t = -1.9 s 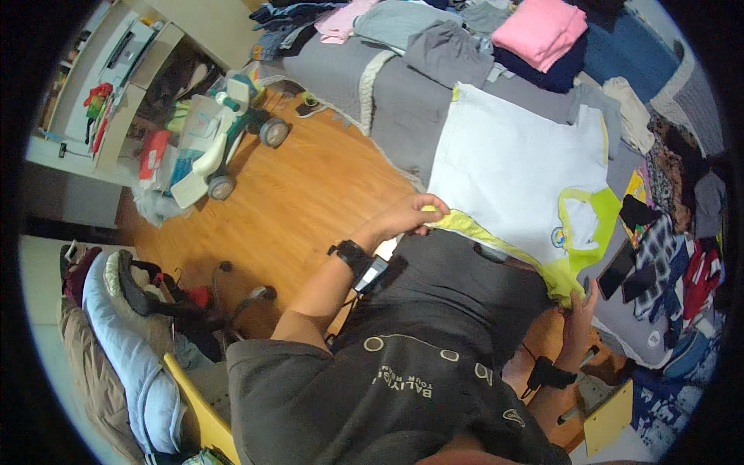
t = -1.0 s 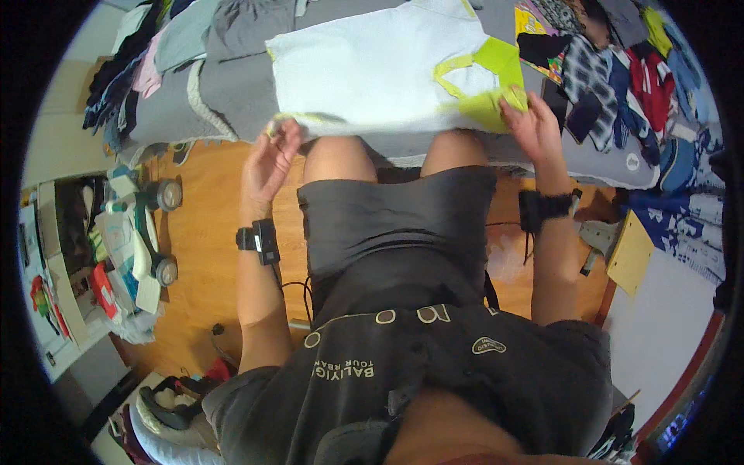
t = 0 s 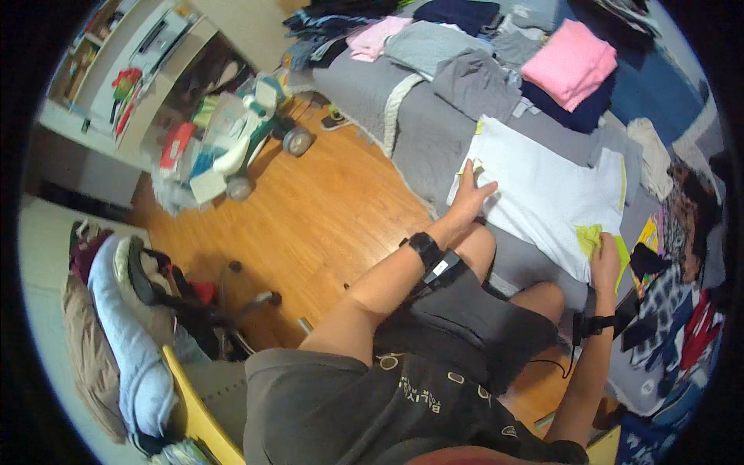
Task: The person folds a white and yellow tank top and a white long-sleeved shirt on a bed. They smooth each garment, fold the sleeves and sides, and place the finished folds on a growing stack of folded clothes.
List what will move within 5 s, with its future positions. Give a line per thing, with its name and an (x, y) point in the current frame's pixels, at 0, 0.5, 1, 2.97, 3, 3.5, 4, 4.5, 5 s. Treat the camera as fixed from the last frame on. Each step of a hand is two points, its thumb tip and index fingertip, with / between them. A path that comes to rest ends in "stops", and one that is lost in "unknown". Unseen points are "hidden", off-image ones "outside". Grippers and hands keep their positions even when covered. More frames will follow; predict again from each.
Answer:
white and yellow top: (541, 198) (541, 193) (542, 194) (549, 199) (549, 200) (560, 209) (538, 243) (527, 241) (531, 245)
left hand: (492, 183)/(473, 159) (497, 210)/(510, 184) (486, 203)/(497, 176) (486, 217)/(507, 197) (487, 216)/(506, 196) (509, 201)/(518, 189) (450, 277)/(458, 260) (579, 174)/(573, 138) (581, 188)/(599, 168)
right hand: (594, 247)/(608, 232) (596, 265)/(614, 257) (596, 269)/(608, 267) (563, 253)/(578, 232) (563, 255)/(578, 234) (595, 270)/(598, 256) (540, 353)/(545, 344) (579, 286)/(592, 275) (584, 255)/(596, 239)

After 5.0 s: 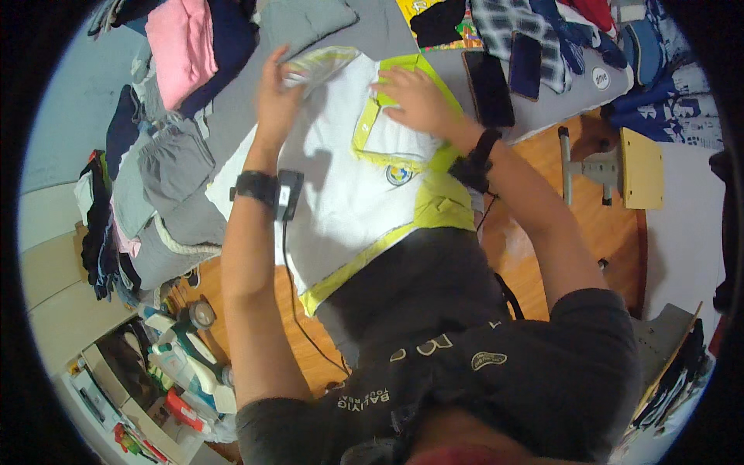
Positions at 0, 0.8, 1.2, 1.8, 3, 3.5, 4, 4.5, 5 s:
white and yellow top: (343, 174) (336, 184) (337, 181) (337, 184) (318, 177) (316, 188) (315, 192) (316, 181) (357, 161)
left hand: (304, 86)/(290, 52) (297, 131)/(297, 105) (307, 139)/(315, 128) (305, 157)/(284, 127) (300, 304)/(299, 293) (274, 281)/(282, 271) (277, 279)/(271, 257) (245, 235)/(241, 219) (284, 98)/(266, 74)
right hand: (390, 103)/(378, 81) (363, 99)/(358, 69) (366, 98)/(357, 69) (365, 98)/(358, 67) (432, 120)/(442, 116) (404, 162)/(396, 142) (352, 261)/(333, 233) (309, 294)/(305, 284) (375, 222)/(362, 204)

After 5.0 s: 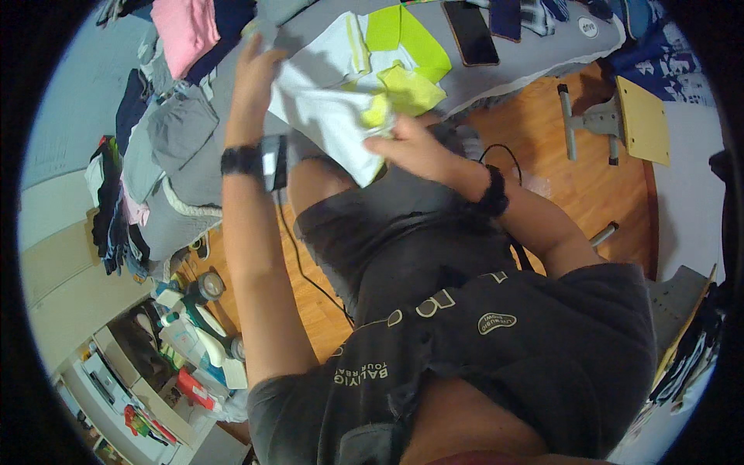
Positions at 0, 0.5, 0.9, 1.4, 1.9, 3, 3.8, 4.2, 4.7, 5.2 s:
white and yellow top: (346, 99) (380, 90) (366, 88) (365, 87) (371, 81) (330, 60) (293, 81) (302, 92) stops
left hand: (280, 53)/(263, 36) (362, 57)/(347, 30) (357, 90)/(353, 62) (356, 64)/(359, 40) (348, 30)/(348, 8) (258, 73)/(253, 60) (269, 148)/(266, 128) (258, 137)/(242, 124) (240, 108)/(230, 102) (311, 90)/(292, 73)
right hand: (362, 146)/(351, 132) (449, 103)/(458, 98) (354, 101)/(350, 68) (366, 104)/(362, 71) (365, 104)/(359, 69) (348, 1)/outside (363, 74)/(357, 66) (349, 60)/(360, 63) (313, 37)/(319, 24) (283, 94)/(275, 72)

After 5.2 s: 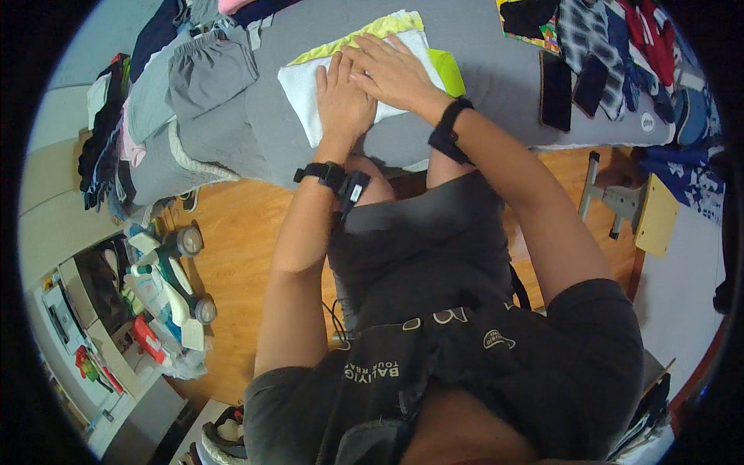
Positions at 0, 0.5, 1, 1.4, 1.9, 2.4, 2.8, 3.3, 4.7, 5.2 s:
white and yellow top: (366, 76) (373, 75) (375, 69) (374, 74) (374, 69) (374, 69) (374, 69) (382, 63) (363, 75) (348, 82)
left hand: (376, 80)/(361, 53) (341, 74)/(310, 55) (345, 80)/(317, 56) (348, 72)/(317, 55) (343, 73)/(312, 54) (342, 75)/(312, 55) (341, 75)/(312, 55) (339, 77)/(314, 56) (314, 105)/(286, 97) (298, 113)/(280, 103)
right hand: (347, 74)/(344, 46) (397, 47)/(408, 21) (323, 94)/(314, 64) (414, 42)/(420, 17) (413, 42)/(420, 16) (413, 42)/(421, 17) (411, 43)/(419, 18) (325, 94)/(323, 64) (399, 47)/(413, 20) (397, 73)/(413, 39)

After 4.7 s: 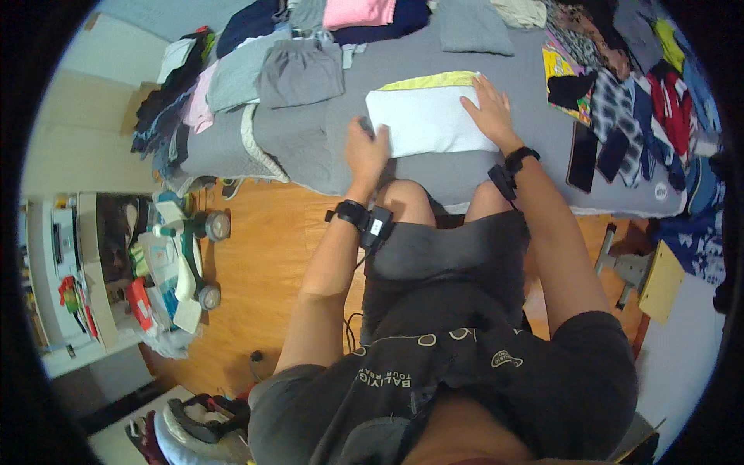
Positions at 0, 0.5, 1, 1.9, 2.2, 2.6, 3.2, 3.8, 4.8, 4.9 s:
white and yellow top: (430, 116) (417, 119) (422, 118) (243, 51) (245, 65) stops
cream long-sleeved shirt with black trim: (520, 12) (520, 12) (520, 12) (520, 12) (520, 12) (520, 12) outside (611, 44) (391, 160) (344, 244)
left hand: (384, 131)/(360, 117) (369, 133)/(354, 121) (409, 131)/(412, 131) (230, 72)/(237, 74) (376, 100)/(360, 79) (448, 118)/(441, 91) (444, 127)/(439, 97) (469, 109)/(449, 83) (96, 189)/(121, 151) (57, 256)/(63, 210)
right hand: (463, 101)/(477, 79) (457, 122)/(475, 95) (464, 114)/(473, 96) (484, 116)/(479, 105) (475, 122)/(477, 106) (472, 116)/(475, 106) (529, 18)/(527, 15) unknown

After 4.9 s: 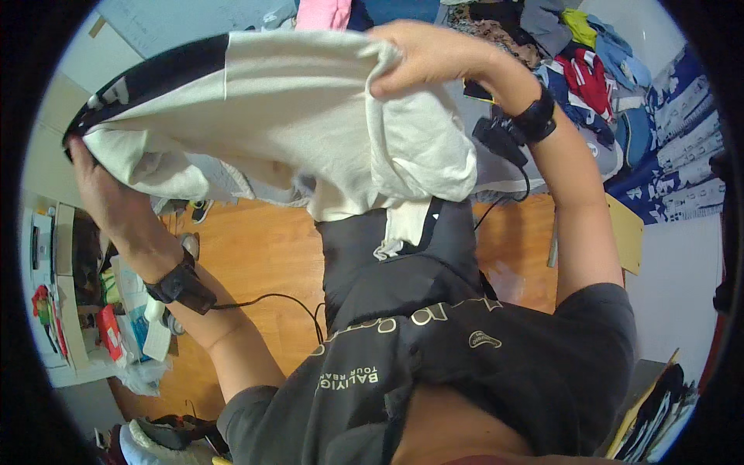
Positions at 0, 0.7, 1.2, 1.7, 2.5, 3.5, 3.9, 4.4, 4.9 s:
cream long-sleeved shirt with black trim: (302, 122) (318, 146) (368, 129) (360, 130) (372, 117) (388, 104) (384, 69) (384, 69) (352, 112)
left hand: (80, 141)/(102, 111) (141, 84)/(156, 84) (306, 114)/(293, 112) (290, 147)/(279, 146) (297, 133)/(284, 119) (336, 76)/(330, 56) (319, 74)/(351, 42) (314, 206)/(357, 89) (300, 164)/(291, 163)
right hand: (380, 92)/(369, 76) (422, 97)/(406, 86) (469, 129)/(467, 130) (421, 140)/(420, 128) (487, 98)/(495, 80) (496, 115)/(500, 101) (469, 121)/(466, 106) (468, 142)/(465, 125) (415, 211)/(411, 198)

